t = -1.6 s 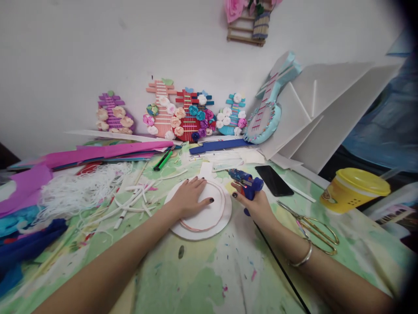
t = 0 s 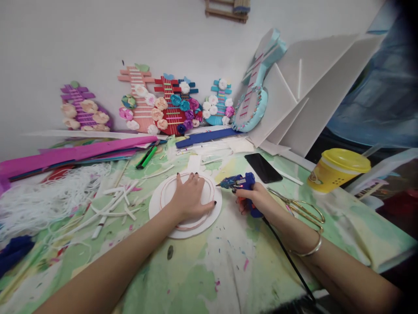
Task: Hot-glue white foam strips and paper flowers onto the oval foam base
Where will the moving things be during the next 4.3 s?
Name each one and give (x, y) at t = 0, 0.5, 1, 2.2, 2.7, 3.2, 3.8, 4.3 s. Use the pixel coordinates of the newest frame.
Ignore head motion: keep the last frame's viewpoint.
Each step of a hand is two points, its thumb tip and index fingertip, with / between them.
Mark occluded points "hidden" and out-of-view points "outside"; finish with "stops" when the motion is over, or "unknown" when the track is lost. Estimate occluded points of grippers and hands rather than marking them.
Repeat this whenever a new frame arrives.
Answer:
blue hot glue gun: (241, 184) (238, 188) (238, 189) (234, 184) (237, 190) (240, 201) (231, 214) (236, 220)
left hand: (214, 202)/(205, 186) (209, 197)/(203, 189) (207, 196)/(202, 190) (202, 192)/(200, 191) (203, 192)/(200, 191) (205, 193)/(200, 191) stops
right hand: (234, 192)/(239, 198) (231, 193)/(237, 202) (232, 198)/(243, 201) (226, 189)/(233, 196) (230, 200)/(240, 204) (233, 212)/(245, 220) (224, 231)/(232, 236) (230, 235)/(238, 242)

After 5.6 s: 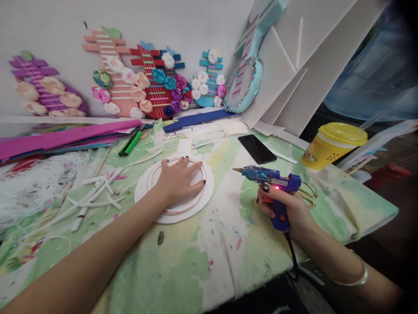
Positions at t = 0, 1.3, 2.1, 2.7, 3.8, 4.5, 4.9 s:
blue hot glue gun: (274, 183) (270, 184) (234, 174) (235, 181) stops
left hand: (201, 181)/(203, 163) (204, 184)/(202, 163) (170, 157)/(175, 152) (166, 194)/(158, 161) (188, 211)/(176, 171) (182, 209)/(179, 172) (181, 209)/(180, 172)
right hand: (264, 190)/(265, 196) (261, 192)/(259, 199) (233, 190)/(242, 177) (202, 200)/(198, 186) (188, 155)/(178, 152) (183, 155)/(179, 156) (182, 156)/(179, 156)

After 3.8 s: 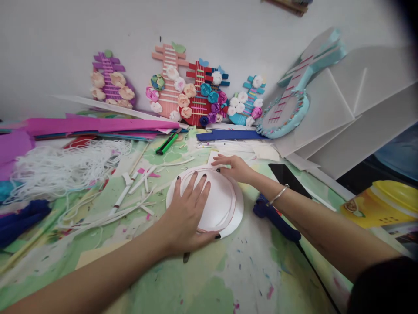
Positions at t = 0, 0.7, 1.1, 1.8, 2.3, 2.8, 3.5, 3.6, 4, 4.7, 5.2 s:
left hand: (217, 233)/(212, 187) (211, 229)/(215, 188) (208, 227)/(214, 188) (215, 224)/(212, 184) (217, 227)/(209, 185) (213, 229)/(206, 180) (215, 230)/(208, 182) (214, 230)/(208, 183) (213, 228)/(209, 182) (212, 216)/(201, 179) (207, 209)/(192, 177)
right hand: (221, 171)/(211, 165) (213, 168)/(210, 168) (213, 169)/(209, 168) (213, 169)/(209, 168) (215, 166)/(211, 166) (235, 206)/(224, 180) (230, 203)/(225, 187) (230, 204)/(226, 188) (232, 204)/(230, 194) (234, 200)/(231, 196) (223, 175)/(213, 171)

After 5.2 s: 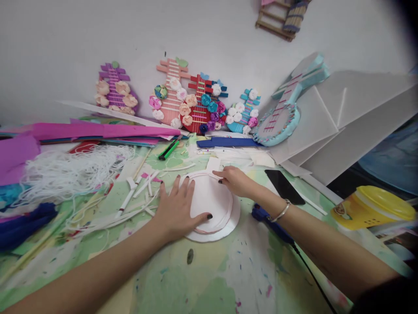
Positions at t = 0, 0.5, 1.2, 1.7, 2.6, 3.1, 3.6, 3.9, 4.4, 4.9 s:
blue hot glue gun: (266, 218) (266, 218) (271, 214) (280, 223) (282, 244) (273, 246) (268, 247) (265, 246) (266, 247) (272, 244)
left hand: (208, 213)/(194, 182) (207, 211)/(195, 183) (204, 208)/(194, 183) (203, 208)/(194, 183) (213, 230)/(215, 232) (213, 231)/(213, 233) stops
right hand: (223, 180)/(213, 177) (206, 174)/(209, 173) (269, 226)/(279, 219) (276, 238)/(276, 225) (277, 263)/(267, 256) (259, 255)/(255, 250) (255, 255)/(259, 259) (253, 254)/(252, 257) (253, 257)/(255, 262) (258, 252)/(263, 257)

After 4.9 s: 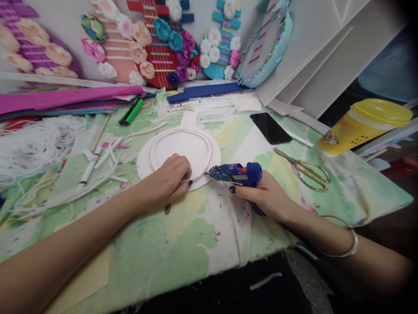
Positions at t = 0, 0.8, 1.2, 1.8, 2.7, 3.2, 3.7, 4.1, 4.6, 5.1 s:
blue hot glue gun: (240, 175) (238, 179) (230, 185) (226, 187) (237, 177) (241, 167) (242, 162) (245, 159) (245, 161) (242, 164)
right hand: (236, 189)/(241, 193) (234, 194)/(234, 195) (226, 199)/(232, 203) (223, 202)/(232, 205) (232, 191)/(238, 194) (235, 179)/(241, 183) (236, 174)/(247, 181) (239, 171)/(243, 179) (240, 175)/(249, 182) (238, 178)/(247, 182)

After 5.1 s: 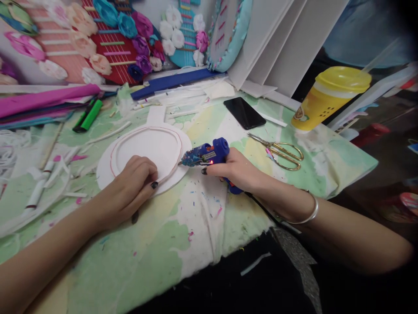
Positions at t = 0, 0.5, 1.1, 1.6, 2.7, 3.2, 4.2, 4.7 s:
blue hot glue gun: (210, 155) (203, 168) (196, 182) (187, 208) (168, 223) (182, 219) (212, 132) (203, 127)
left hand: (156, 183)/(157, 185) (155, 183)/(155, 185) (135, 176)/(146, 175) (131, 177)/(141, 174) (132, 175)/(139, 174) (131, 182)/(138, 173) (150, 183)/(174, 174) (149, 185)/(174, 172)
right hand: (207, 171)/(217, 174) (202, 185)/(209, 186) (192, 199)/(203, 199) (192, 215)/(194, 211) (176, 215)/(182, 223) (195, 212)/(192, 219) (199, 151)/(221, 147) (198, 137)/(212, 135)

